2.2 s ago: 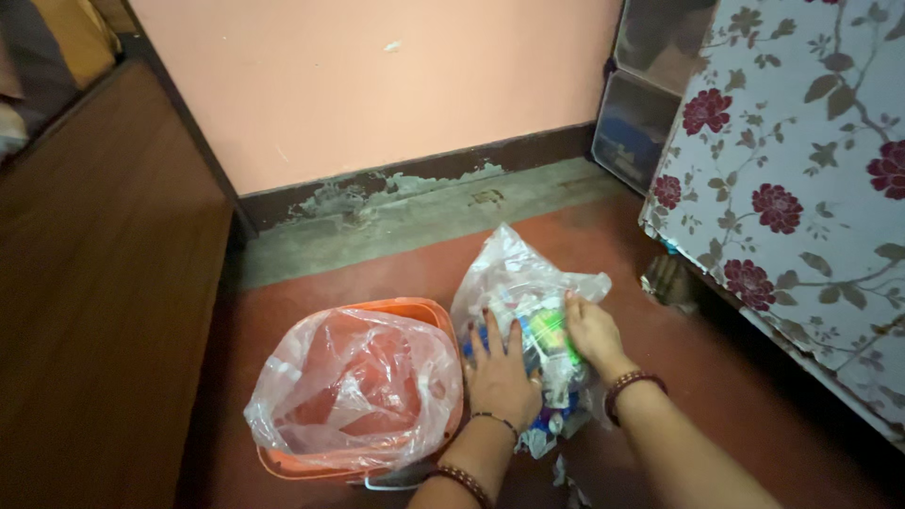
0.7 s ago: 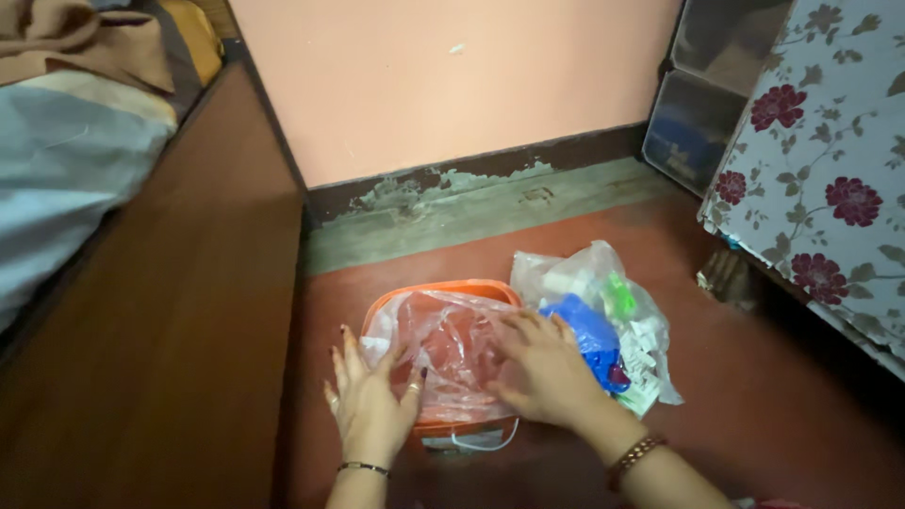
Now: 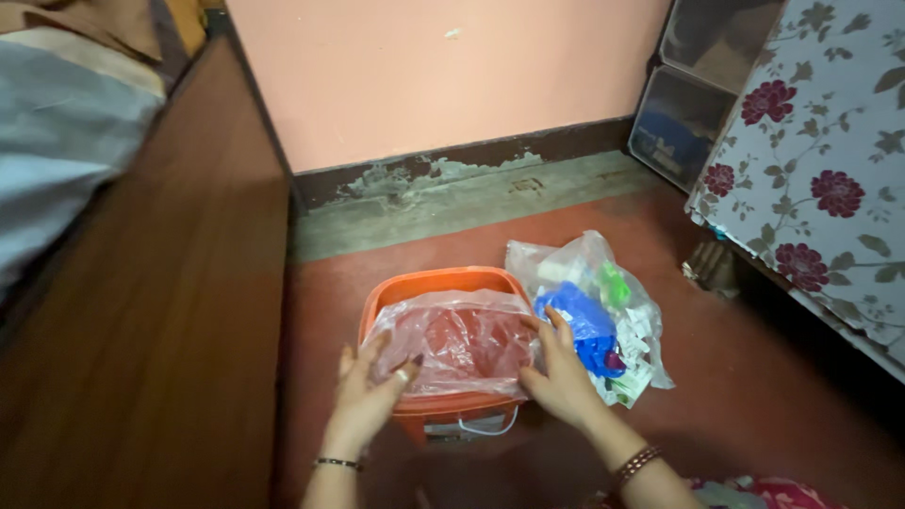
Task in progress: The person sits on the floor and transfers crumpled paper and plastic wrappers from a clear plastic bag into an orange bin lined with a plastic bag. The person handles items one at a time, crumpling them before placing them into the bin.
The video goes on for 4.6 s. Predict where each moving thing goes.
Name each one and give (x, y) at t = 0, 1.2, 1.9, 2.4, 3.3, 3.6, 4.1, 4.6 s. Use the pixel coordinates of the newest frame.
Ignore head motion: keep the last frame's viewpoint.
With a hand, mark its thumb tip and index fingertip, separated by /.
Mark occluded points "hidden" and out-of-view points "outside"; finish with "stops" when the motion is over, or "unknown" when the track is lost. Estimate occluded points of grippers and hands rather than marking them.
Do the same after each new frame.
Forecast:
small purple wrapper: (614, 362) (617, 352) (482, 342) hidden hidden hidden hidden hidden
small paper scrap: (617, 428) (617, 428) (617, 428) (615, 431) (611, 436) (602, 435) (579, 366) (468, 345)
left hand: (414, 367)/(385, 328) (485, 373)/(468, 344) (482, 381)/(444, 307) (485, 378)/(466, 337) (554, 435)/(563, 377) (551, 427)/(555, 364) (485, 378)/(481, 335) (445, 365)/(450, 327)
right hand: (524, 370)/(525, 317) (609, 362)/(628, 349) (480, 360)/(491, 327) (494, 358)/(487, 342) (614, 448)/(612, 424) (605, 446)/(604, 430) (579, 372)/(571, 357) (471, 360)/(464, 334)

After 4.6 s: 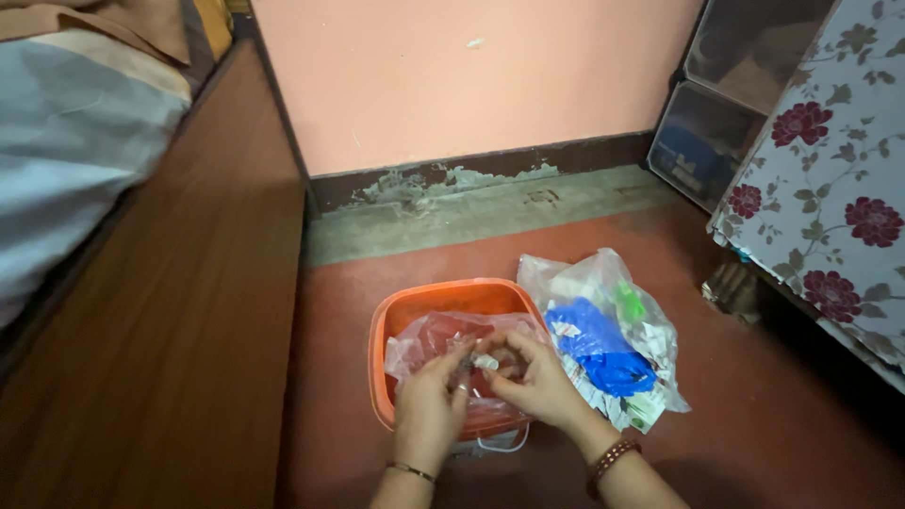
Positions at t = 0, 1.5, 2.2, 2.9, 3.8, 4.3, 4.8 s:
small paper scrap: (629, 478) (629, 478) (629, 478) (629, 478) (629, 478) (629, 478) (606, 491)
left hand: (461, 382)/(468, 343) (463, 369)/(463, 350) (462, 371)/(459, 350) (467, 375)/(463, 354) (468, 387)/(467, 370) (497, 398)/(504, 358) (542, 414)/(554, 382)
right hand: (488, 378)/(481, 351) (484, 368)/(490, 354) (479, 373)/(483, 359) (489, 361)/(476, 348) (489, 370)/(474, 363) (594, 371)/(587, 361) (603, 493)/(603, 470)

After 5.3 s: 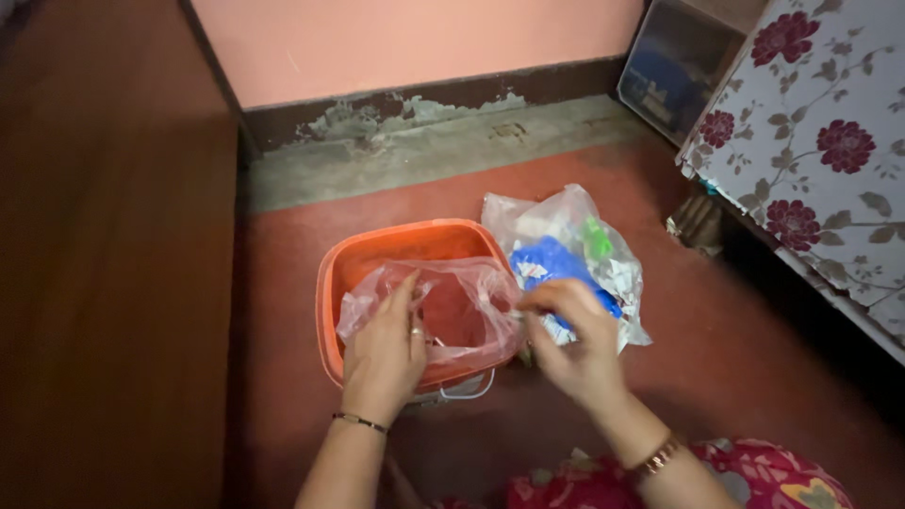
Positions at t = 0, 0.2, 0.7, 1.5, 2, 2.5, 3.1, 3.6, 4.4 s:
translucent plastic bin liner: (436, 311) (423, 310) (430, 312) (438, 308) (433, 308) (405, 345) (402, 311) (425, 299) (425, 300)
blue plastic bag: (557, 271) (557, 271) (557, 271) (594, 318) (626, 276) (408, 285) (437, 280) (403, 321) (434, 327)
small paper scrap: (515, 314) (418, 307) hidden hidden hidden hidden hidden hidden hidden
left hand: (414, 319)/(413, 271) (414, 331)/(408, 272) (424, 336)/(417, 289) (425, 330)/(423, 291) (413, 296)/(400, 271) (392, 292)/(382, 267) (370, 318)/(359, 271) (355, 315)/(347, 304) (366, 365)/(321, 264)
right hand: (532, 315)/(526, 302) (439, 312)/(428, 297) (518, 313)/(519, 303) (624, 321)/(629, 316) (695, 253)/(715, 228) (474, 258)/(454, 251) (457, 297)/(456, 256) (421, 329)/(422, 315) (494, 308)/(489, 223)

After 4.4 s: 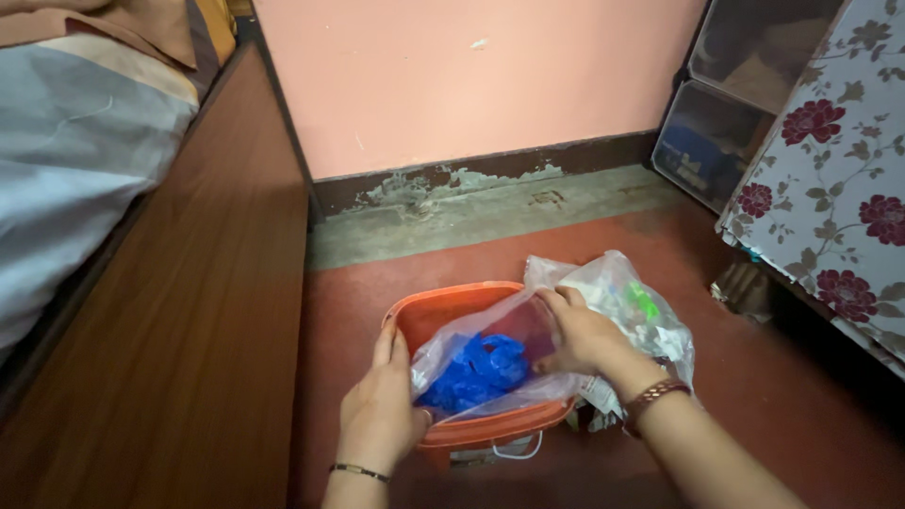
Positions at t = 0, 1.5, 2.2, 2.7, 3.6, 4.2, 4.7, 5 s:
grey newspaper scrap: hidden (695, 434) (579, 375) (497, 369) (488, 373) (484, 386) (481, 396) (481, 396)
left hand: (429, 419)/(393, 324) (612, 498)/(625, 418) (544, 413)/(538, 353) (470, 370)/(470, 362) (478, 377)/(475, 372) (492, 404)/(510, 358) (554, 457)/(585, 400) (556, 443)/(586, 394)
right hand: (544, 371)/(538, 291) (696, 484)/(683, 448) (596, 400)/(603, 371) (495, 395)/(497, 358) (496, 393)/(503, 359) (559, 379)/(550, 371) (609, 450)/(596, 419) (630, 429)/(619, 398)

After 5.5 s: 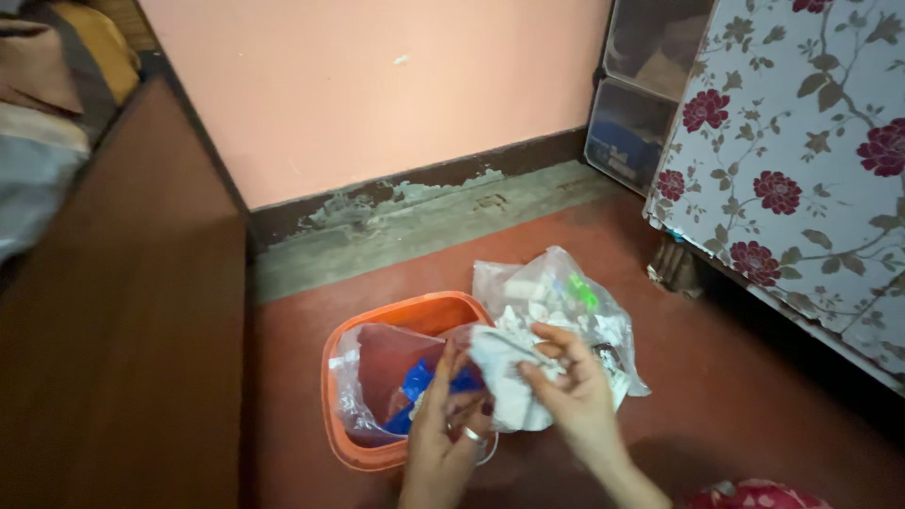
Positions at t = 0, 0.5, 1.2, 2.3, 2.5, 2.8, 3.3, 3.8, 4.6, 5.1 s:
white newspaper piece: (512, 375) (410, 375) (431, 390) hidden hidden hidden hidden hidden hidden hidden
narrow newspaper scrap: hidden hidden hidden (582, 391) (582, 391) (597, 385) (454, 358) (426, 371) (420, 387) (442, 414)
left hand: (483, 414)/(448, 343) (415, 389)/(378, 349) (422, 388)/(411, 362) (503, 432)/(511, 383) (509, 438)/(512, 386) (497, 421)/(499, 376) (438, 382)/(433, 340) (419, 387)/(415, 366) (410, 395)/(404, 354) (423, 415)/(430, 357)
right hand: (528, 373)/(533, 343) (435, 395)/(423, 366) (441, 398)/(436, 377) (580, 432)/(575, 398) (568, 440)/(578, 400) (605, 394)/(604, 383) (482, 397)/(482, 395) (430, 396)/(423, 373) (435, 392)/(431, 384) (457, 384)/(446, 371)

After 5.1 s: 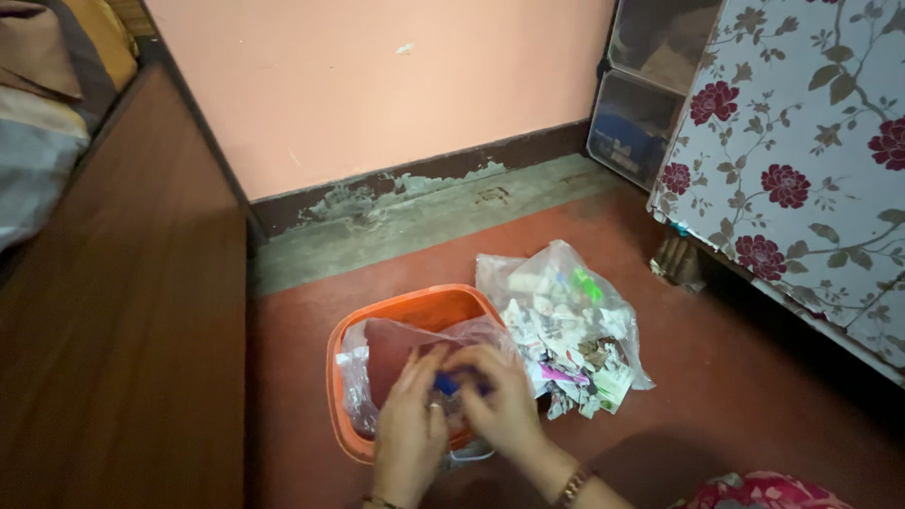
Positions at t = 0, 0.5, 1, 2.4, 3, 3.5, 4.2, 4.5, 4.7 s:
large crumpled newspaper sheet: (568, 342) (568, 342) (580, 349) (633, 376) (482, 344) (420, 352) (426, 372) (423, 372) (432, 372)
left hand: (430, 408)/(437, 350) (532, 450)/(513, 377) (526, 429)/(502, 362) (510, 434)/(496, 371) (448, 436)/(392, 328) (374, 384)/(370, 350) (430, 384)/(367, 327) (389, 387)/(404, 362) (405, 380)/(420, 371)
right hand: (464, 377)/(454, 364) (573, 411)/(562, 372) (592, 371)/(596, 361) (705, 381)/(727, 360) (538, 342)/(523, 296) (481, 345)/(464, 329) (471, 382)/(446, 376) (438, 382)/(440, 331) (444, 379)/(440, 338)

